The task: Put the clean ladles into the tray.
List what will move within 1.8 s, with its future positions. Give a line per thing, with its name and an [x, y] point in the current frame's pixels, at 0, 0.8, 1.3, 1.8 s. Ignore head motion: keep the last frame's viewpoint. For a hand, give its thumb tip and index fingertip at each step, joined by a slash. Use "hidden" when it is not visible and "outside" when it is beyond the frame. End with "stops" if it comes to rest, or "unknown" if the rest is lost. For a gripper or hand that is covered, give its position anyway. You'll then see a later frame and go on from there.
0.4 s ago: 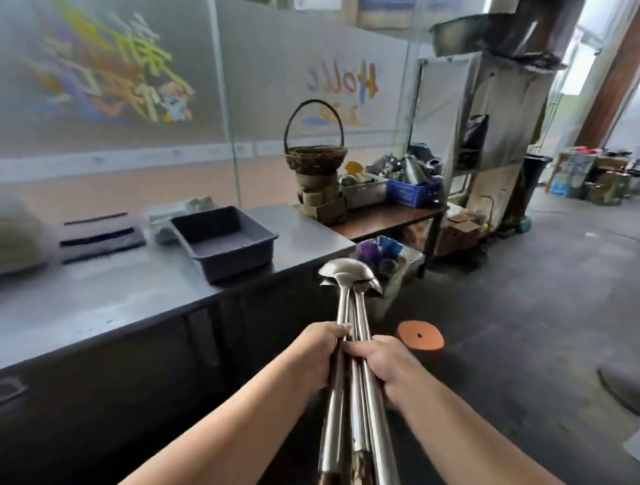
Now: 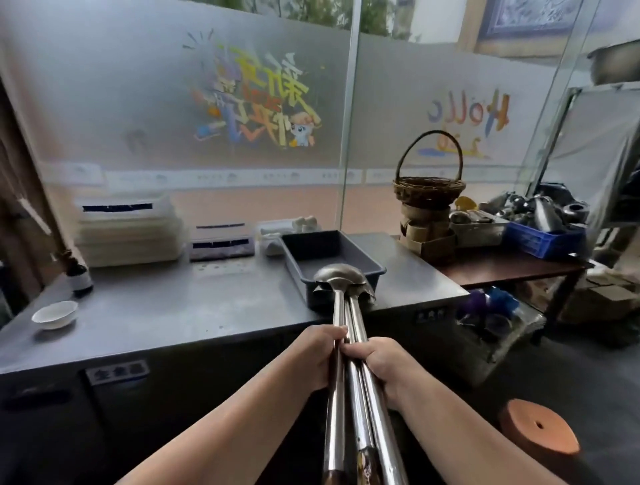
bunch of long steel ladles: [352, 372] [321, 268] [334, 255] [324, 265]
left hand: [349, 330]/[364, 349] [319, 247]/[325, 254] [330, 240]/[335, 247] [319, 254]/[325, 259]
right hand: [343, 354]/[337, 364] [316, 256]/[313, 259] [328, 246]/[326, 251] [319, 256]/[319, 259]

